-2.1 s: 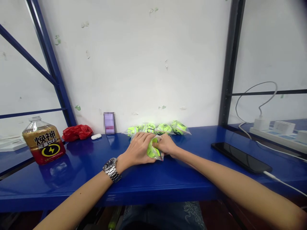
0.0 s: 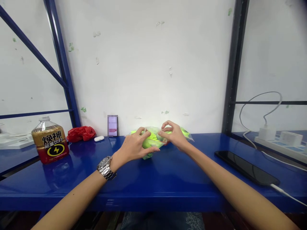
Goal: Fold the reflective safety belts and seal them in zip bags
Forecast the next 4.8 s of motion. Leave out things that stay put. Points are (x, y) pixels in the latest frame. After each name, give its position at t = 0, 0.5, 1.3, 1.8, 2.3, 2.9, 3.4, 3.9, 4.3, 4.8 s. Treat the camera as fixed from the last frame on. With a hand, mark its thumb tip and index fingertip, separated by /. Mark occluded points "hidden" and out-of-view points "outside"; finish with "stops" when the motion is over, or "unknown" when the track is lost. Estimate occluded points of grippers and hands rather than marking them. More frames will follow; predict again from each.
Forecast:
left hand: (156, 148)/(150, 136) (149, 132)/(147, 135) (146, 128)/(145, 129) (143, 133)/(140, 130) (141, 134)/(141, 133) (140, 130)/(139, 129) (139, 129)/(140, 130) (139, 130)/(142, 123) (145, 131)/(144, 132) (144, 131)/(143, 133)
right hand: (158, 134)/(163, 130) (159, 128)/(157, 124) (163, 128)/(163, 127) (165, 132)/(162, 132) (164, 132)/(164, 132) (165, 130)/(168, 131) (167, 128)/(165, 123) (168, 130)/(168, 124) (166, 132)/(166, 132) (166, 130)/(167, 132)

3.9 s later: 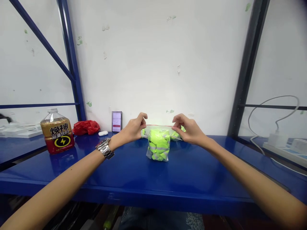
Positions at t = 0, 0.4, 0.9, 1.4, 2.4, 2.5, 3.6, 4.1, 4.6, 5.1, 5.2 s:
zip bag packed with a neon reflective belt: (159, 144) (160, 145) (160, 144) (159, 145) (160, 145) (160, 145) (159, 146) (159, 146) (134, 150) (123, 135) (124, 133)
left hand: (144, 127)/(148, 121) (150, 128)/(149, 130) (149, 129)/(148, 131) (151, 129)/(150, 130) (152, 131)/(151, 132) (153, 131)/(152, 132) (154, 131)/(150, 133) (148, 130)/(145, 132) (134, 153)/(134, 143) (119, 139)/(123, 135) (121, 137)/(126, 133)
right hand: (174, 128)/(174, 123) (172, 130)/(172, 131) (172, 129)/(172, 130) (170, 130)/(170, 131) (165, 131)/(166, 133) (165, 132)/(165, 133) (165, 131)/(163, 132) (173, 132)/(167, 128) (161, 135)/(156, 127) (159, 150)/(155, 149) (158, 154)/(154, 153)

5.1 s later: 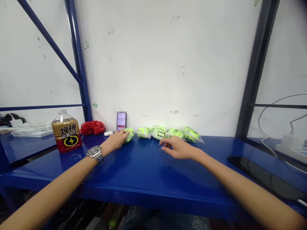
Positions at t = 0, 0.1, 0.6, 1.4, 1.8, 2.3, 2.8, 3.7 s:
zip bag packed with a neon reflective belt: (127, 135) (129, 133) (133, 130) stops
clear plastic zip bag: (144, 133) (144, 133) (144, 133) (151, 137) (151, 137) (149, 137) stops
left hand: (123, 139)/(127, 135) (126, 137)/(131, 134) (138, 137)/(141, 131) (159, 141)/(157, 143) (159, 144)/(158, 145) (157, 145)/(156, 146) (157, 146)/(156, 148) (157, 146)/(155, 152)
right hand: (163, 150)/(159, 149) (163, 155)/(159, 154) (162, 159)/(158, 159) (163, 142)/(165, 147) (160, 146)/(162, 147) (159, 145)/(161, 150) (160, 147)/(160, 149) (160, 149)/(161, 152)

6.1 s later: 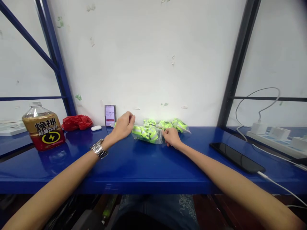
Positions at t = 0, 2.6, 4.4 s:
clear plastic zip bag: (148, 134) hidden (137, 130)
neon reflective belt with black buckle: (146, 134) (171, 134) (166, 136)
right hand: (162, 131)/(165, 139) (182, 124)/(184, 126) (172, 121)/(173, 126)

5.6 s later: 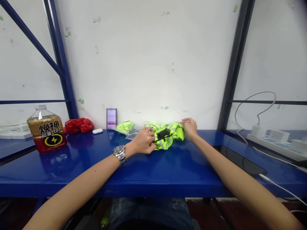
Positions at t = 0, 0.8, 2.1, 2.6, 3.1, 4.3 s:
neon reflective belt with black buckle: (166, 136) (166, 135) (166, 126) (166, 123) (160, 140) (155, 126)
left hand: (152, 143)/(150, 146) (153, 136)/(152, 137) (151, 133)/(152, 119) (164, 133)/(166, 123) (158, 134)/(162, 133) (143, 125)/(148, 119)
right hand: (183, 124)/(181, 121) (169, 131)/(166, 126) (175, 125)/(174, 121) (164, 109)/(164, 107) (174, 107)/(173, 104) (166, 132)/(161, 125)

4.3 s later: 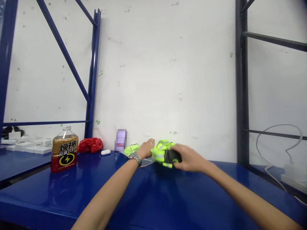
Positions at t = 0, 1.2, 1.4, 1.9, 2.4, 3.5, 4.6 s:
neon reflective belt with black buckle: (164, 153) (166, 162) (168, 163) (168, 162) (168, 164) (170, 162) (167, 164)
left hand: (151, 150)/(156, 144) (164, 174)/(163, 174) (166, 174)/(163, 174) (165, 174)/(163, 174) (164, 173)/(163, 174) (155, 163)/(154, 164) (159, 167)/(158, 170)
right hand: (176, 163)/(170, 154) (173, 181)/(169, 174) (173, 179)/(172, 175) (175, 178)/(172, 174) (175, 180)/(173, 179) (189, 167)/(189, 155) (180, 176)/(175, 161)

